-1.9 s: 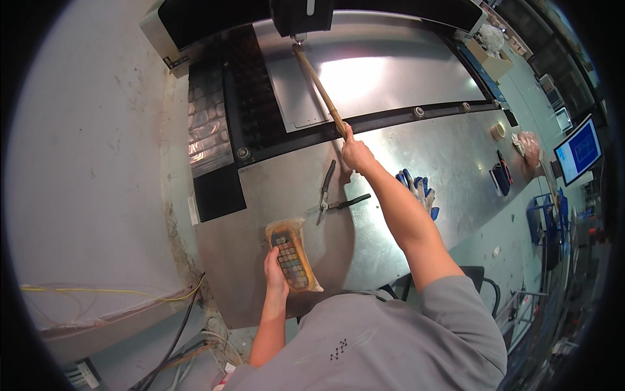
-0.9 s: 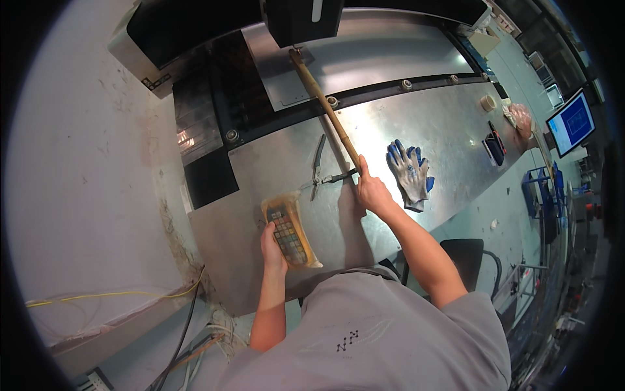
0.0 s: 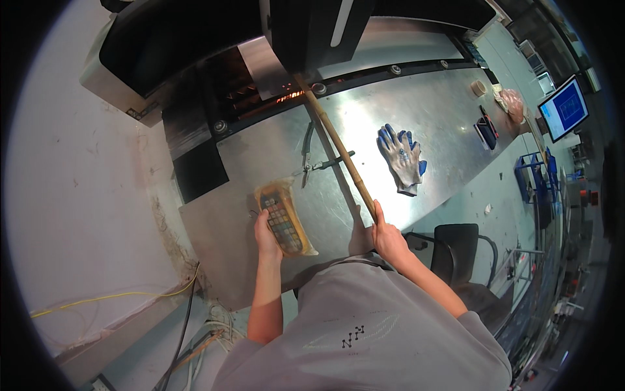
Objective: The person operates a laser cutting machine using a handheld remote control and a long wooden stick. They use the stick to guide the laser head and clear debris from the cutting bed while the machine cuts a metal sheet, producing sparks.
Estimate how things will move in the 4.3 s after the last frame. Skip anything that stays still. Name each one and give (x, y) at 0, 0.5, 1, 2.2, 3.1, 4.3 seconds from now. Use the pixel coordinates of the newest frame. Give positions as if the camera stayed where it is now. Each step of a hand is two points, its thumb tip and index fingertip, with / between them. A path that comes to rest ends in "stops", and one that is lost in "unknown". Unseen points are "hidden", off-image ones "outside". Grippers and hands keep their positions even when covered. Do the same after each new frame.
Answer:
long bamboo stick: (342, 148) (346, 157) (343, 141) (375, 152) (356, 111) (320, 63)
remote control in plastic bag: (283, 221) (283, 224) (283, 228) (285, 232) (284, 236) (305, 231)
left hand: (264, 211)/(276, 205) (263, 216)/(275, 209) (263, 222)/(273, 215) (265, 225)/(276, 218) (265, 230)/(275, 222) (287, 223)/(296, 218)
right hand: (374, 228)/(380, 200) (375, 230)/(382, 202) (382, 225)/(388, 198) (402, 221)/(406, 199) (383, 173)/(388, 150) (340, 117)/(344, 99)

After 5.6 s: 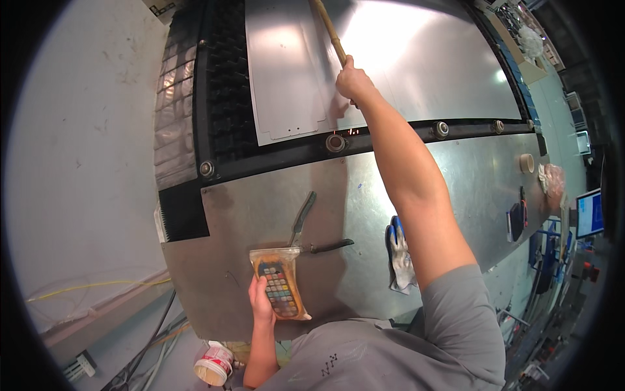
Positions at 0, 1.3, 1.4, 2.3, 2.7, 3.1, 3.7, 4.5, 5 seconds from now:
long bamboo stick: (332, 33) (334, 33) (336, 38) (349, 78) (359, 110) (370, 143) (380, 183) (393, 197) (391, 197)
remote control in plastic bag: (278, 285) (277, 283) (277, 284) (278, 302) (286, 311) (282, 316) (271, 318) (254, 321) (258, 312)
left hand: (262, 277)/(268, 267) (259, 274)/(267, 266) (260, 276)/(267, 268) (260, 282)/(268, 274) (269, 286)/(278, 277) (267, 288)/(276, 279) (259, 289)/(269, 280) (256, 288)/(265, 278) (254, 286)/(263, 277)
right hand: (346, 77)/(352, 59) (351, 85)/(357, 68) (353, 90)/(358, 71) (367, 153)/(378, 128) (373, 182)/(385, 157) (381, 216)/(393, 190) (387, 266)/(403, 244) (397, 283)/(413, 263) (395, 285)/(411, 265)

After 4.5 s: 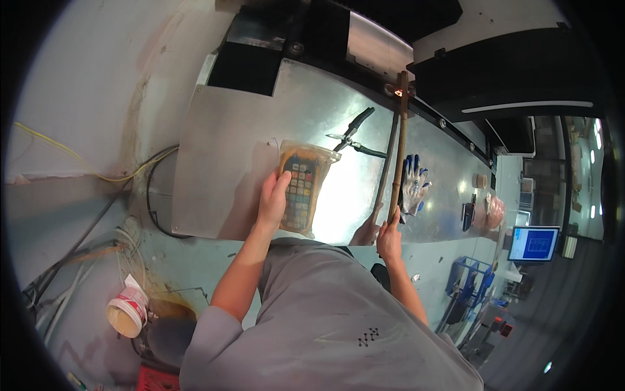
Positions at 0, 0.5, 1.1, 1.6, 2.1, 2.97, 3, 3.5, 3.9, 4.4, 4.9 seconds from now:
long bamboo stick: (401, 149) (400, 148) (396, 158) (408, 200) (412, 260) (385, 281) (386, 280) (402, 265) (404, 264) (412, 256) (413, 251)
remote control in plastic bag: (301, 191) (291, 191) (322, 198) (398, 247) (413, 250) (429, 224) stops
black smartphone: (468, 216) (468, 216) (468, 216) (468, 216) (468, 216) (468, 216) (468, 216) (463, 221) (476, 227) (478, 224) (483, 227)
left hand: (286, 172)/(295, 167) (275, 175)/(283, 171) (297, 174)/(304, 176) (375, 215)/(375, 221) (395, 221)/(393, 224) (436, 222)/(442, 213) (438, 223)/(443, 215) (441, 210)/(451, 204) (458, 225)/(460, 216) (468, 222)/(466, 212) (427, 253)/(418, 256)
right hand: (384, 222)/(401, 206) (383, 223)/(399, 208) (376, 237)/(387, 228) (378, 279)/(379, 274) (384, 288)/(380, 284) (359, 306)/(355, 303) (359, 306)/(355, 303) (392, 281)/(388, 285) (397, 278)/(392, 280) (399, 273)/(394, 276) (407, 267)/(403, 270)

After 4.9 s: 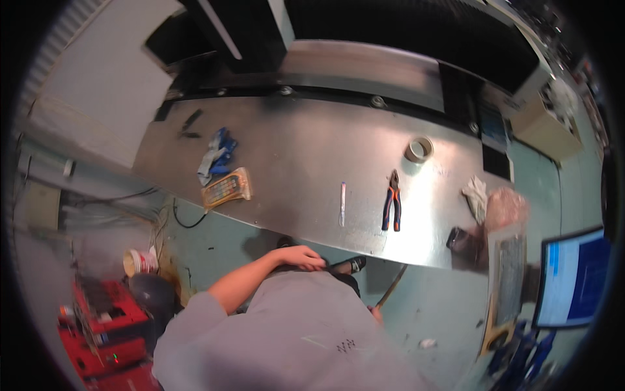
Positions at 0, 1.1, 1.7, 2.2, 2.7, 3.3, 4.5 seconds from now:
long bamboo stick: (392, 286) (348, 266) (413, 320) (418, 240) (380, 166) (372, 160) (372, 157)
left hand: (321, 263)/(321, 267) (254, 245)/(260, 240) (258, 254)/(262, 250) (261, 241)/(264, 233) (240, 264)/(245, 249) (228, 272)/(240, 254) (231, 271)/(239, 255)
right hand: (372, 304)/(367, 307) (338, 289)/(337, 294) (364, 308)/(362, 311) (367, 255)/(375, 251) (352, 222)/(360, 215) stops

